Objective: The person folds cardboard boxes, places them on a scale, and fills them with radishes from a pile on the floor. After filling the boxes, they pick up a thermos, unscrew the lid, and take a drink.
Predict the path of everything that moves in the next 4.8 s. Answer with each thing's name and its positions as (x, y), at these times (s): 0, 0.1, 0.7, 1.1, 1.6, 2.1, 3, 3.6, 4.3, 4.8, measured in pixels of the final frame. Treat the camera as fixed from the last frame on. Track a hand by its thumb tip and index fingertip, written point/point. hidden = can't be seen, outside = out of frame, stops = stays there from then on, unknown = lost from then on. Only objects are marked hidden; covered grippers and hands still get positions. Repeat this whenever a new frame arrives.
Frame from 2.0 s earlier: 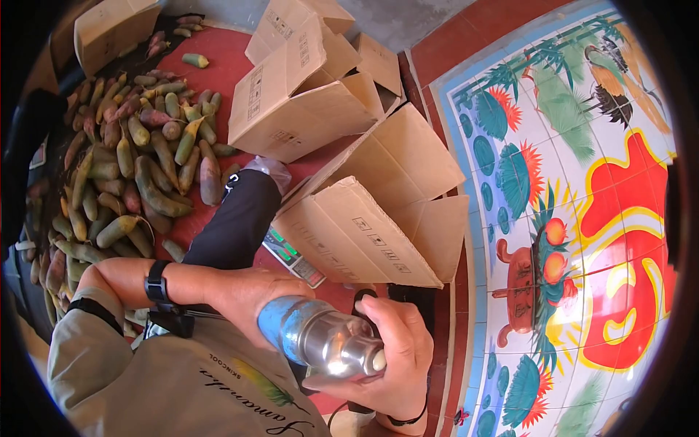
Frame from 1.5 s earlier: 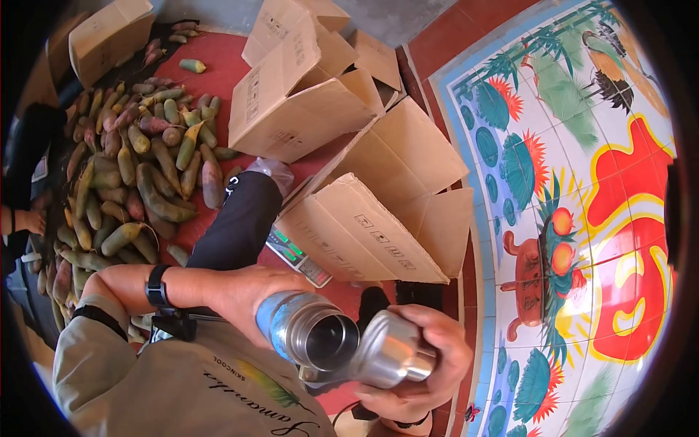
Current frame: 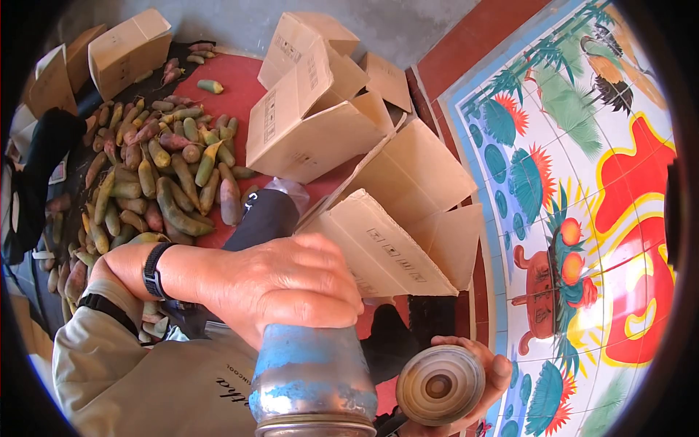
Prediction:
blue steel thermos: (312, 371) (312, 373) (315, 373) (318, 372) (322, 368) (319, 367) (322, 363) stops
steel thermos lid: (439, 385) (440, 388) (448, 405) (446, 406) (443, 405) (436, 409) (425, 403) (421, 402) (422, 405) (427, 410)
left hand: (323, 341)/(350, 321) (324, 339)/(350, 322) (332, 338)/(356, 327) (337, 337)/(359, 327) (340, 329)/(360, 324) (338, 323)/(357, 322) (341, 321)/(360, 319) stops
right hand: outside/(508, 349) outside/(510, 352) outside/(526, 372) outside/(523, 375) outside/(508, 380) outside/(502, 389) outside/(475, 382) outside/(459, 383) (353, 424)/(466, 387) (385, 432)/(471, 394)

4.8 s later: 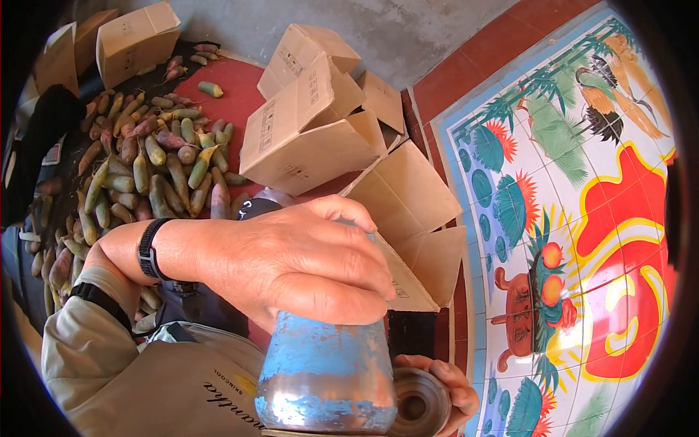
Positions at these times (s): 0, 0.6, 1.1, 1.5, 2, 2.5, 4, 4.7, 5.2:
blue steel thermos: (328, 358) (329, 358) (328, 358) (328, 358) (315, 304) (312, 318) (347, 356) (332, 340) (303, 303)
steel thermos lid: (418, 404) (423, 408) (425, 412) (423, 405) (404, 341) (425, 338) (470, 410) (440, 367) (344, 320)
right hand: (379, 426)/(458, 389) (399, 425)/(467, 398) (415, 427)/(470, 407) (382, 425)/(469, 400) (365, 371)/(443, 320) (399, 370)/(470, 323) outside/(518, 398) (386, 399)/(480, 361) (338, 339)/(349, 301)

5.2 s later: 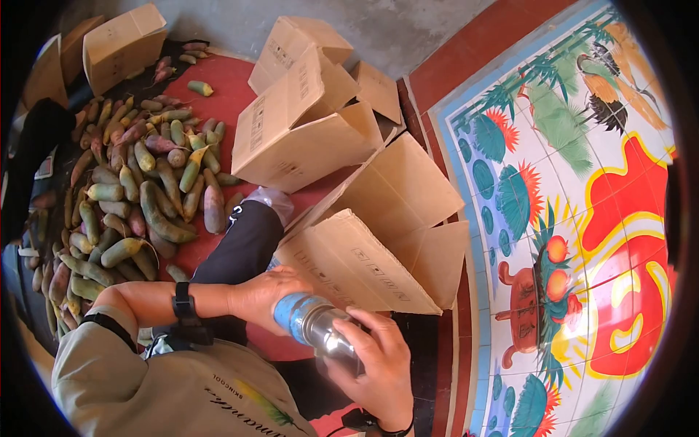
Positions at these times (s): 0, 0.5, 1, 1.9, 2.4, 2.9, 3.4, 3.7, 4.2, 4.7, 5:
blue steel thermos: (297, 314) (290, 303) (296, 301) (296, 304) (294, 308) (295, 302) (300, 305) (394, 344) (450, 389) (390, 388) (390, 380)
steel thermos lid: (337, 339) (311, 307) (319, 301) (318, 304) (315, 308) (327, 306) (339, 315) (425, 345) (476, 392) (410, 393) (409, 386)
left hand: (289, 334)/(313, 298) (287, 320)/(306, 289) (291, 318)/(308, 287) (291, 320)/(306, 290) (290, 323)/(307, 293) (289, 321)/(308, 291) (285, 324)/(307, 290) (286, 318)/(314, 279) (301, 295)/(318, 268) (294, 255)/(306, 235) (291, 253)/(304, 235)
right hand: (333, 356)/(341, 320) (312, 328)/(314, 291) (314, 319)/(326, 281) (312, 320)/(330, 283) (312, 325)/(326, 291) (323, 322)/(346, 299) (341, 328)/(343, 328) (449, 346)/(431, 360) (498, 397)/(486, 401) (423, 393)/(416, 393) (417, 386)/(412, 385)

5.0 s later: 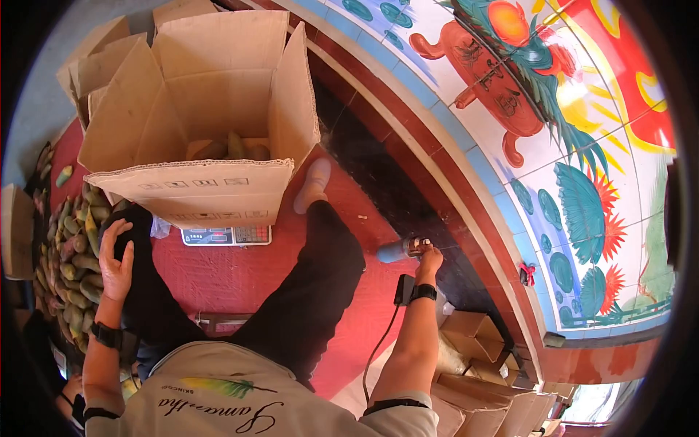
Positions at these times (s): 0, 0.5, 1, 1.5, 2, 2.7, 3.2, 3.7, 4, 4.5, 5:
blue steel thermos: (393, 252) (399, 257) (420, 268) (418, 266) (417, 266) hidden hidden (106, 394) (106, 394) (106, 394) hidden
steel thermos lid: (417, 247) (420, 257) (440, 268) (440, 266) (441, 263) hidden hidden hidden hidden hidden hidden
left hand: (128, 244)/(120, 219) (134, 242)/(128, 217) (137, 241)/(131, 215) (138, 244)/(134, 218) (135, 248)/(129, 228) (122, 283)/(104, 263) (120, 327)/(109, 313) (126, 354)/(105, 339) (126, 353)/(104, 339) (126, 352)/(103, 339) (142, 326)/(135, 308)
right hand: (427, 242)/(421, 244) (432, 255)/(428, 254) (444, 267)/(441, 266) (437, 264)/(440, 264) (436, 260)/(440, 263) (328, 210)/(334, 198) (263, 222)/(263, 210) unknown

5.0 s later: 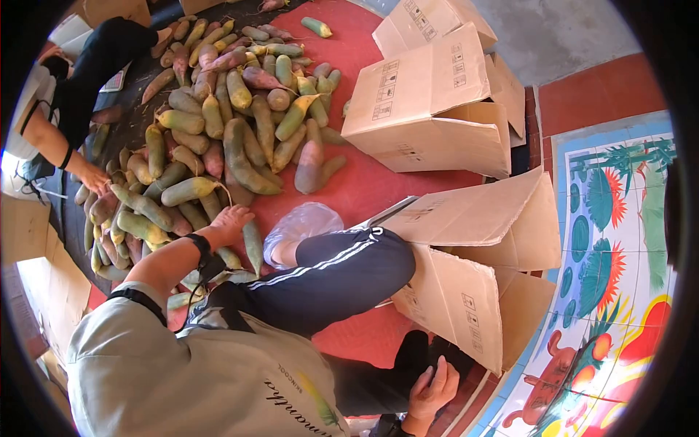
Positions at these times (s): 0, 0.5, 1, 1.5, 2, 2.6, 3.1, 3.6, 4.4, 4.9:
long green radish: (253, 245) (253, 248) (252, 255) (220, 179) (207, 171) stops
stubby green radish: hidden hidden hidden (209, 273) (209, 273) (211, 274) (211, 192) (203, 148) stops
yellow-tipped green radish: (229, 259) (229, 259) (229, 259) (229, 259) (229, 259) (229, 259) (229, 259) (229, 259) (220, 252) (229, 211)
left hand: (238, 229)/(252, 213) (240, 241)/(245, 222) (242, 249)/(241, 237) (202, 181)/(201, 160) (219, 269)/(225, 259) (214, 279)/(221, 276) (202, 183)/(201, 163) (229, 226)/(234, 223) (228, 271)/(233, 271) (219, 204)/(220, 203)
right hand: (433, 370)/(444, 359) (411, 381)/(420, 374) (406, 376)/(413, 369) (407, 379)/(414, 372) stops

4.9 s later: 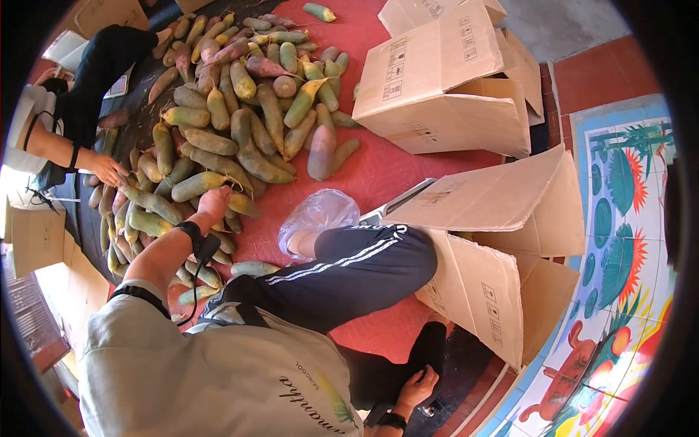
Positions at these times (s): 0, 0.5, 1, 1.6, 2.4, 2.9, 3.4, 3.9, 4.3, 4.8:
open cardboard box with radishes: (486, 249) (486, 249) (486, 249) (486, 249) (486, 249) (486, 249) (486, 249) (494, 247) (496, 251) (501, 252)
yellow-tipped green radish: (240, 203) (234, 198) (252, 197) hidden hidden hidden hidden hidden (243, 217) (243, 217)
left hand: (230, 197)/(231, 196) (229, 189)/(224, 172) (251, 193)/(252, 177) (263, 200)/(266, 189) (273, 218)/(280, 203) (310, 226)/(319, 209) (428, 238)/(449, 211) (424, 250)/(448, 218) (422, 254)/(449, 222) (422, 259)/(447, 227)
right hand: (423, 373)/(429, 366) (427, 371)/(434, 365) (435, 379)/(443, 372) (468, 406)/(479, 403) (484, 352)/(500, 354) (478, 350)/(493, 348) (474, 349)/(489, 346) (472, 341)/(484, 337) stops

